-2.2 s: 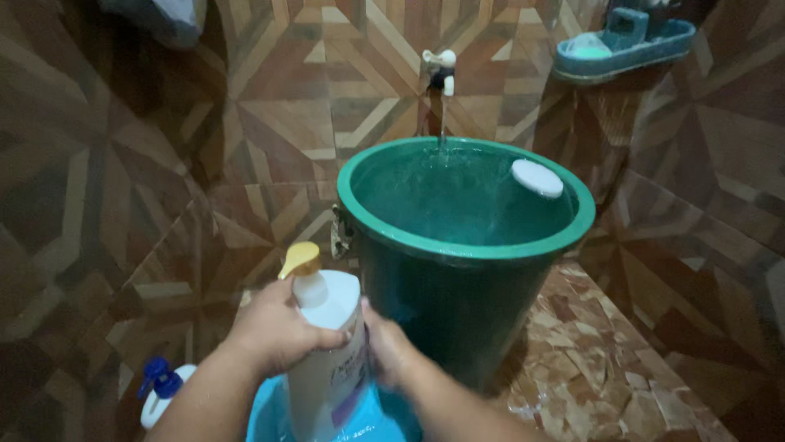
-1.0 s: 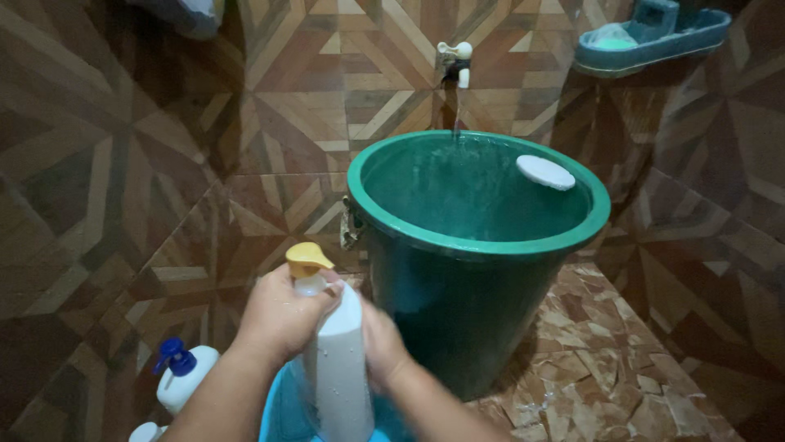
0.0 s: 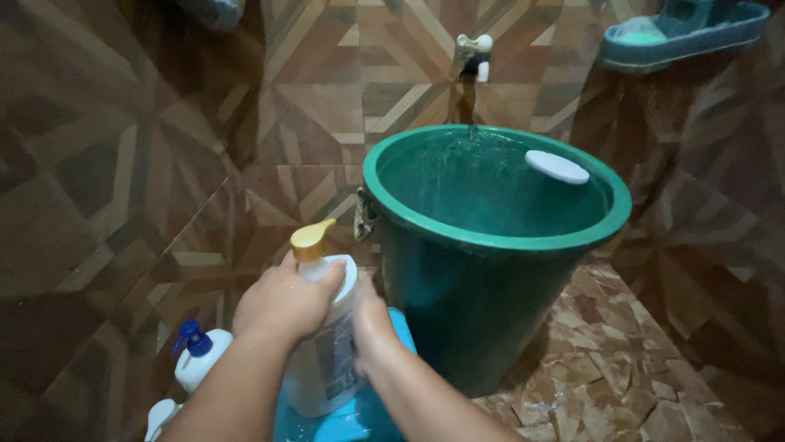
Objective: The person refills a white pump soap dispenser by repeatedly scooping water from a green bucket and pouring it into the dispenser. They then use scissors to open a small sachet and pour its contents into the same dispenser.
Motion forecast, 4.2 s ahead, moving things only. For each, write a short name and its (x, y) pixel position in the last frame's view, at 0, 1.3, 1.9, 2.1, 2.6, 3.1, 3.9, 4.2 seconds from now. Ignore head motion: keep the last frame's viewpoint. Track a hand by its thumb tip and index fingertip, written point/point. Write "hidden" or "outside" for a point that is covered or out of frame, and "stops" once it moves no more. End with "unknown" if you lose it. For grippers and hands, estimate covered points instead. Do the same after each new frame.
white Dove dispenser bottle: (324, 344) (331, 340) (344, 340) (333, 326) (351, 350) (341, 342) (333, 334) (330, 334)
yellow pump head with white tube: (309, 244) (316, 235) (325, 230) (313, 233) (326, 237) (316, 243) (315, 235) (313, 235)
left hand: (338, 261)/(299, 262) (355, 254)/(318, 266) (363, 263)/(352, 253) (352, 262)/(326, 253) (362, 266)/(310, 246) (353, 268)/(309, 275) (337, 245)/(299, 245) (339, 252)/(299, 247)
right hand: (357, 274)/(321, 284) (364, 295)/(334, 286) (363, 305)/(333, 308) (341, 317)/(364, 277) (318, 347)/(348, 271) (344, 349)/(329, 281) (335, 337)/(336, 270) (304, 316)/(325, 247)

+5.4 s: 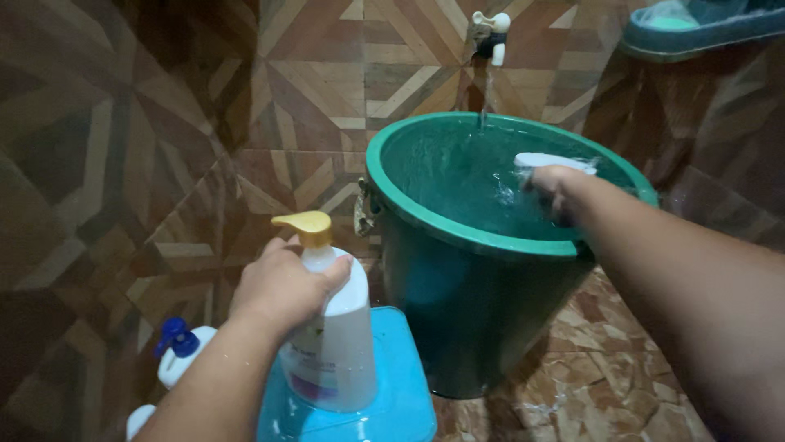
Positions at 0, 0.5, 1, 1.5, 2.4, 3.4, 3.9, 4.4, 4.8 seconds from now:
left hand: (348, 261)/(309, 253) (330, 248)/(320, 209) (331, 282)/(324, 270) (283, 241)/(317, 251) (293, 254)/(303, 246) (312, 329)/(283, 310) (287, 296)/(299, 287) (291, 310)/(310, 292) (279, 258)/(299, 229)
right hand: (521, 180)/(518, 185) (334, 115)/(327, 153) (460, 176)/(446, 195) (373, 136)/(370, 140) (275, 252)/(338, 170) (297, 316)/(326, 252) (296, 313)/(329, 248) (298, 320)/(337, 255) (310, 275)/(317, 254)

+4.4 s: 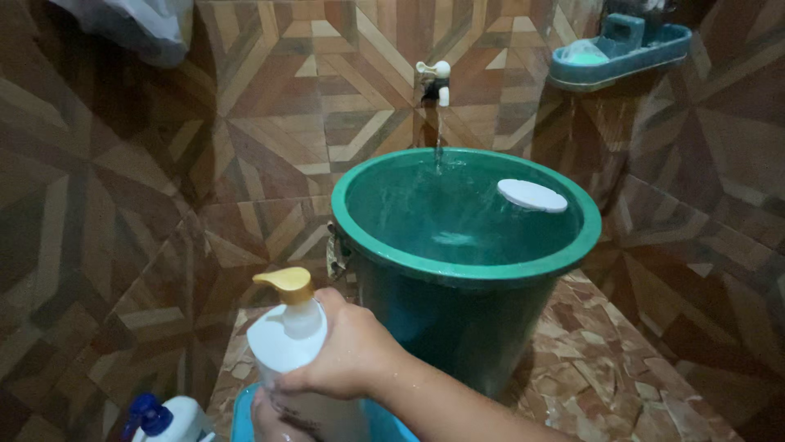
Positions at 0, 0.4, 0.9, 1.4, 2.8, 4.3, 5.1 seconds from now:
white Dove dispenser bottle: (307, 381) (313, 391) (299, 390) (307, 390) (306, 382) (315, 398) (316, 390)
yellow pump head with white tube: (293, 287) (287, 285) (284, 290) (286, 295) (298, 289) (308, 294) (308, 284)
left hand: (270, 372)/(289, 348) (252, 322)/(271, 287) (349, 344)/(242, 326) (358, 357)/(251, 312) (340, 377)/(280, 300) (331, 371)/(285, 298) (328, 369)/(258, 290)
right hand: (276, 385)/(312, 309) (285, 335)/(292, 309) (259, 338)/(312, 311) (263, 337)/(291, 305) (280, 332)/(328, 311) (314, 356)/(287, 259) (291, 336)/(347, 233)

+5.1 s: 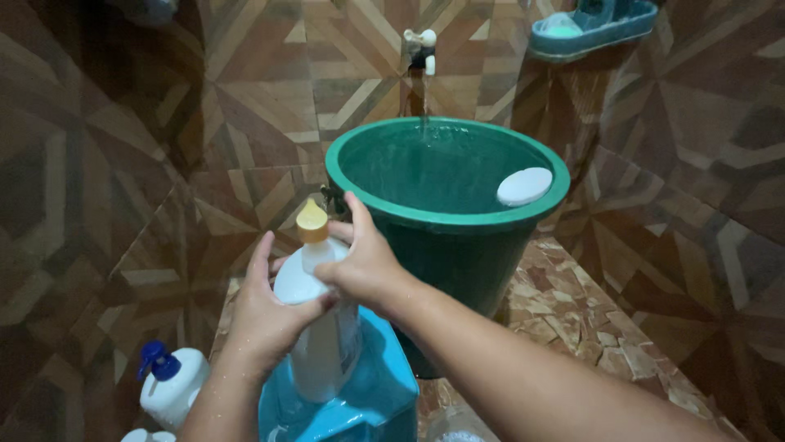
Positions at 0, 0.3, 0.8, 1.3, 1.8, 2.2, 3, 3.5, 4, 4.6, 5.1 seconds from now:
yellow pump head with white tube: (313, 226) (306, 231) (315, 177) (242, 166) (104, 146) (130, 196) (210, 244) (241, 309) (252, 346) (261, 381) (261, 381)
left hand: (333, 303)/(263, 238) (331, 304)/(264, 239) (340, 301)/(268, 241) (274, 268)/(272, 212) (168, 162)/(164, 154) (125, 185)/(166, 208) (230, 263)/(227, 241) (248, 283)/(253, 269) (287, 374)/(274, 325) (247, 309)/(238, 302) (350, 289)/(323, 262)
right hand: (301, 268)/(346, 182) (299, 273)/(347, 194) (301, 212)/(343, 159) unknown

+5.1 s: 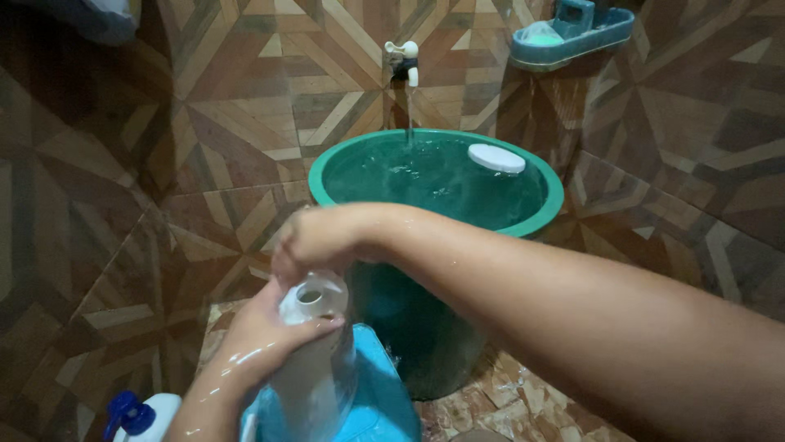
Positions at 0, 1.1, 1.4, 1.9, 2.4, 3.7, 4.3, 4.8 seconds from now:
white Dove dispenser bottle: (314, 356) (314, 355) (316, 352) (312, 353) (304, 356) (323, 364) (327, 366) (319, 361)
left hand: (340, 318)/(309, 287) (330, 356)/(307, 270) (317, 360)/(307, 291) (292, 304)/(279, 283) (240, 307)/(246, 327) (296, 339)/(288, 297) (293, 339)/(290, 300) (287, 311)/(286, 288)
right hand: (289, 301)/(274, 276) (404, 181)/(401, 189) (437, 208)/(434, 218) (248, 287)/(255, 292) (319, 353)/(279, 281) (309, 405)/(338, 299) (312, 411)/(341, 302) (306, 382)/(337, 287)

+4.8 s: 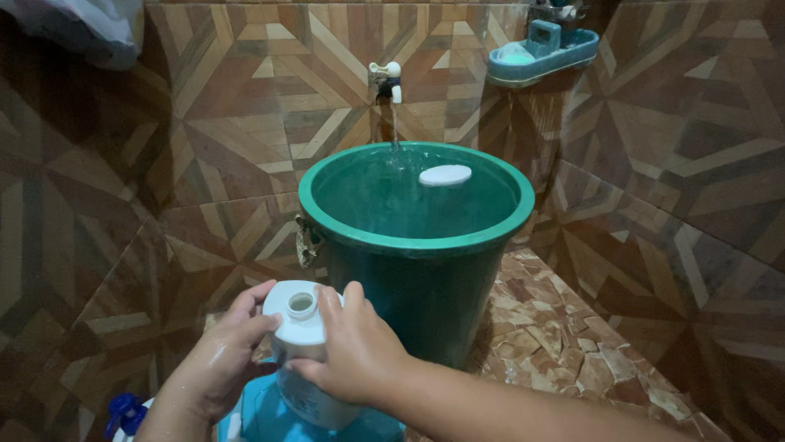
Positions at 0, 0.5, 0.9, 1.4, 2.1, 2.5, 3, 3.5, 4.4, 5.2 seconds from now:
white Dove dispenser bottle: (309, 356) (310, 352) (300, 354) (300, 355) (285, 353) (273, 297) (284, 237) (279, 231) (217, 228) (284, 157)
left hand: (280, 311)/(279, 291) (273, 299)/(268, 292) (254, 295)/(268, 285) (282, 300)/(275, 298) (252, 288)/(231, 289) (155, 241)/(158, 246) (252, 353)/(261, 308) (248, 285)/(275, 264) (247, 300)/(292, 298) (266, 308)/(292, 319)
right hand: (297, 374)/(325, 288) (286, 358)/(322, 286) (296, 360)/(317, 283) (286, 370)/(320, 298) (319, 354)/(345, 325) (361, 277)/(319, 296) (285, 207)/(312, 111) (254, 238)/(327, 138) (204, 236)/(263, 167) (262, 128)/(285, 114)

